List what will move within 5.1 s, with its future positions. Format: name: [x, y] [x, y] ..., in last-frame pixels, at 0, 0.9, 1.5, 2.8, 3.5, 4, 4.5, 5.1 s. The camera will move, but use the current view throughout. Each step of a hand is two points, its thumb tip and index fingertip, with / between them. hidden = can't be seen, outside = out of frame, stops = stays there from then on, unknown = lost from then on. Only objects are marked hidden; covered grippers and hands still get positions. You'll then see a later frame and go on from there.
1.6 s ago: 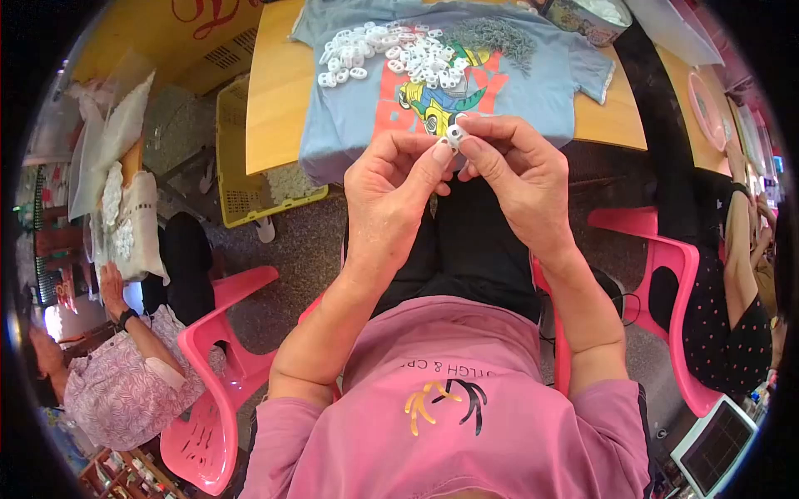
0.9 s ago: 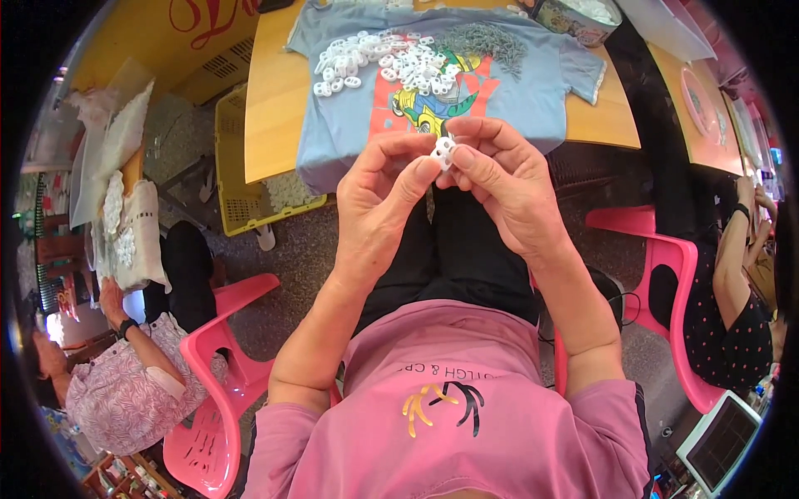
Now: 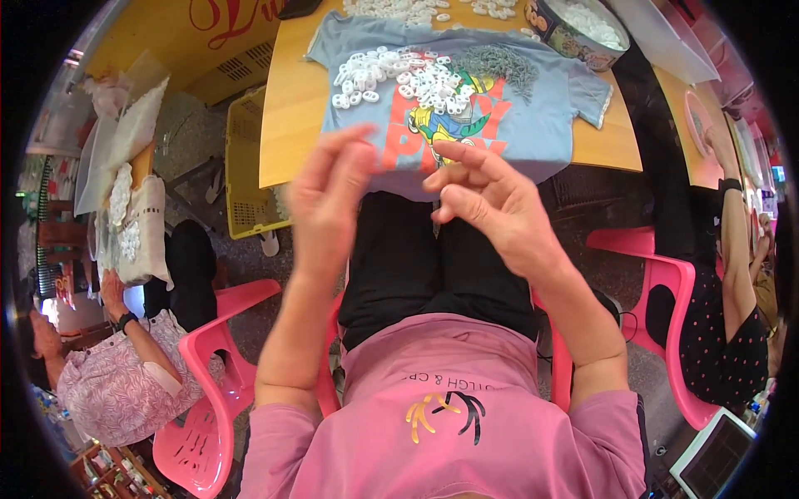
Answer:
white two-hole plastic insert: [458, 110] [444, 134] [449, 180] [486, 131] [482, 154] [481, 162] [477, 162] [466, 148]
left hand: [363, 150]/[369, 131] [392, 147]/[392, 121] [459, 148]/[459, 142] [463, 162]/[467, 154] [467, 155]/[470, 149] [476, 165]/[477, 160] [476, 167]/[477, 162] [464, 154]/[465, 151]
right hand: [451, 191]/[439, 145] [461, 113]/[463, 103] [485, 136]/[467, 129] [515, 97]/[515, 92] [505, 134]/[492, 120] [501, 150]/[489, 145] [495, 154]/[485, 150] [483, 149]/[476, 148]

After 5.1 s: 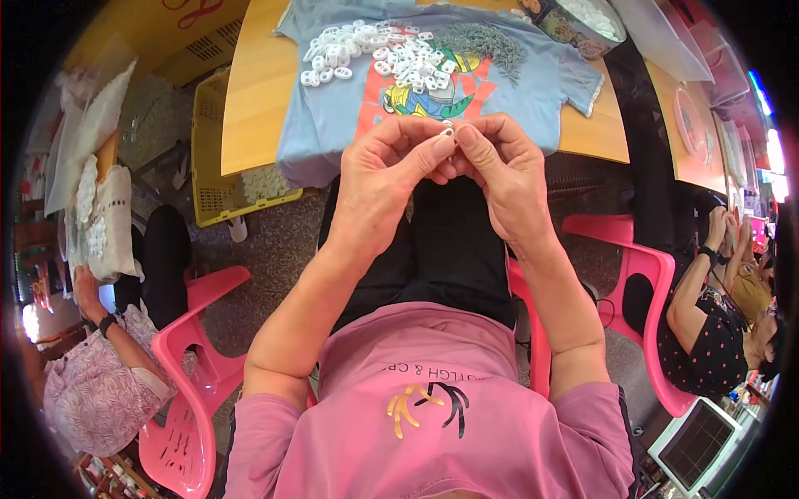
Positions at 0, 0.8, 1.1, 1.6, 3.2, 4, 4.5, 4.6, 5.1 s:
white two-hole plastic insert: [448, 131] [452, 134] [446, 132] [449, 145] [385, 117] [422, 119] [426, 120] [425, 119] hidden
white oval plastic shell: hidden hidden hidden hidden [415, 103] [441, 104] [432, 111] [429, 112] [420, 136]
left hand: [447, 138]/[447, 135] [449, 140]/[452, 140] [437, 131]/[440, 134] [447, 151]/[444, 149] [381, 123]/[385, 123] [422, 122]/[418, 126] [423, 126]/[424, 128] [423, 127]/[425, 128] [419, 144]/[434, 115]
right hand: [467, 133]/[459, 131] [467, 134]/[469, 131] [462, 133]/[470, 128] [455, 143]/[463, 138] [434, 93]/[411, 90] [457, 116]/[452, 92] [451, 125]/[445, 105] [448, 126]/[443, 107] [446, 138]/[438, 83]

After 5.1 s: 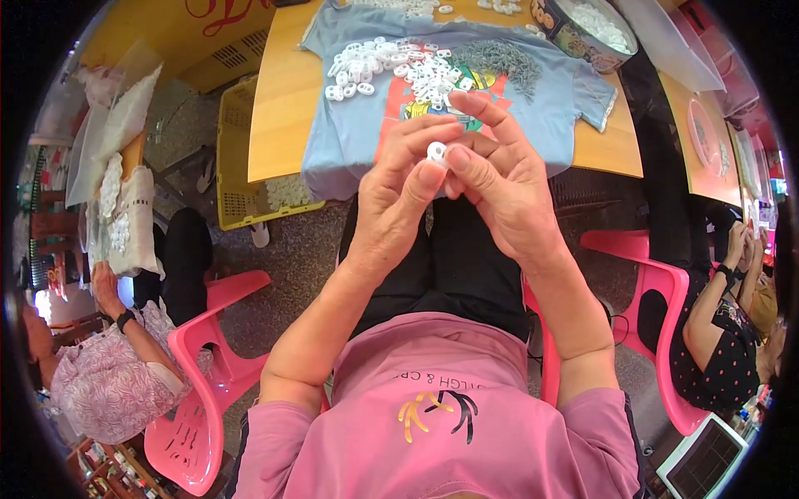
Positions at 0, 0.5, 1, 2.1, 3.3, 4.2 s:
white oval plastic shell: [437, 152] [407, 161] hidden hidden hidden hidden
white two-hole plastic insert: hidden hidden hidden [479, 112] [474, 152] [470, 155]
left hand: [435, 160]/[450, 132] [413, 169]/[439, 158] [205, 107]/[198, 100] [453, 137]/[458, 121] [466, 154]/[467, 147] [463, 157]/[463, 151]
right hand: [461, 154]/[454, 101] [430, 166]/[439, 106] [490, 94]/[486, 86] [489, 114]/[478, 125] [486, 160]/[482, 156] [533, 100]/[539, 97]

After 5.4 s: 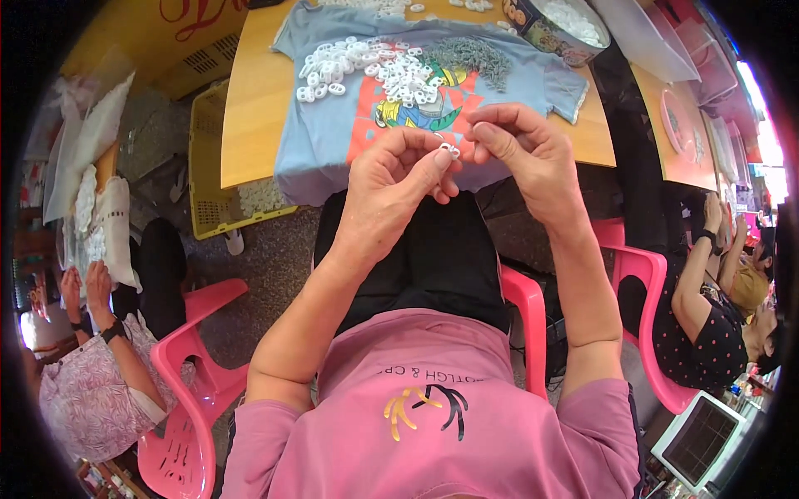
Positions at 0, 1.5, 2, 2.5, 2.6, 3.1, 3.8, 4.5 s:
white two-hole plastic insert: [449, 150] [452, 155] [457, 162] [455, 161] [446, 155] [450, 165] [458, 167] [342, 144]
small metal spring: [469, 133] hidden [463, 162] [460, 162] [460, 162] [457, 162] [462, 169] hidden
left hand: [443, 149]/[444, 148] [449, 163]/[445, 162] [453, 162]/[449, 162] [452, 166]/[448, 167] [447, 161]/[444, 161] [445, 158]/[440, 163] [455, 167]/[446, 164] [338, 148]/[340, 149]
right hand: [482, 128]/[470, 116] [468, 153]/[460, 152] [472, 162]/[473, 154] [461, 162]/[465, 160] [455, 160]/[458, 157] [470, 167]/[478, 154] [469, 165]/[466, 167] [355, 86]/[360, 82]

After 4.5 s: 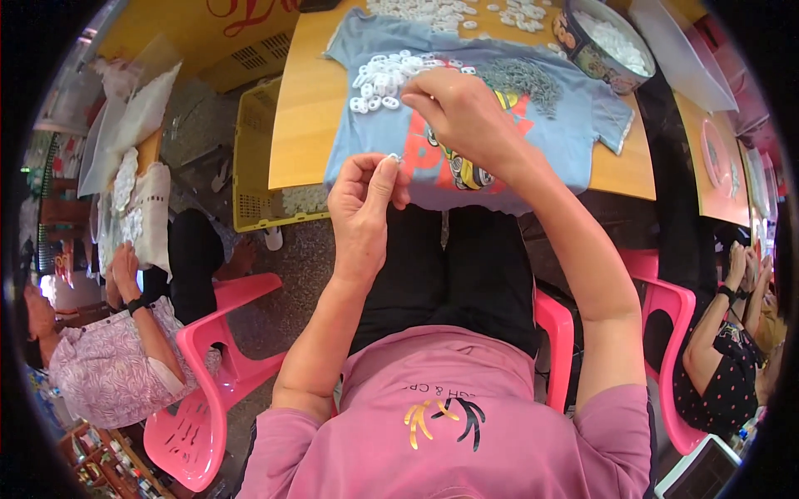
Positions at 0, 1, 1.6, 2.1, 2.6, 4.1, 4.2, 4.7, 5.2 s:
white two-hole plastic insert: [393, 158] [432, 164] [455, 166] [460, 166] [461, 167] hidden hidden hidden hidden
white oval plastic shell: hidden [457, 144] [476, 155] [469, 160] [468, 161] hidden hidden hidden hidden
white two-hole plastic insert: hidden hidden hidden hidden hidden [455, 116] [451, 116] [471, 125] [486, 171]
left hand: [390, 163]/[391, 163] [424, 167]/[426, 169] [454, 169]/[451, 169] [457, 171]/[455, 174] [454, 176]/[454, 167] [289, 121]/[269, 97] [340, 133]/[323, 101] [440, 150]/[442, 129] [471, 177]/[478, 163]
right hand: [408, 101]/[414, 98] [467, 145]/[448, 131] [487, 166]/[470, 143] [480, 174]/[470, 147] [479, 174]/[471, 146] [479, 126]/[472, 115] [473, 122]/[468, 111] [476, 116]/[469, 122] [483, 158]/[485, 178]

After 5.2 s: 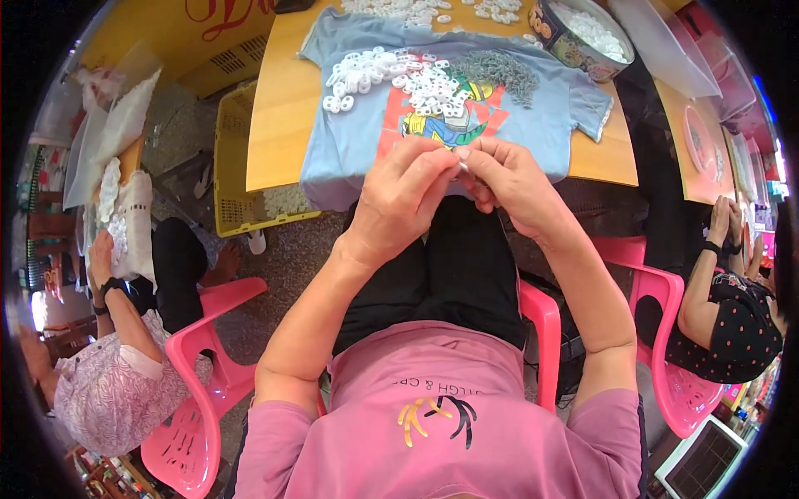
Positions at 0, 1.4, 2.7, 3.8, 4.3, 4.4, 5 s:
right hand: [458, 150]/[461, 170] [536, 120]/[538, 114] [538, 110]/[543, 103] [540, 98]/[542, 103] [533, 105]/[534, 106] [532, 106]/[532, 105] [533, 107]/[523, 104]

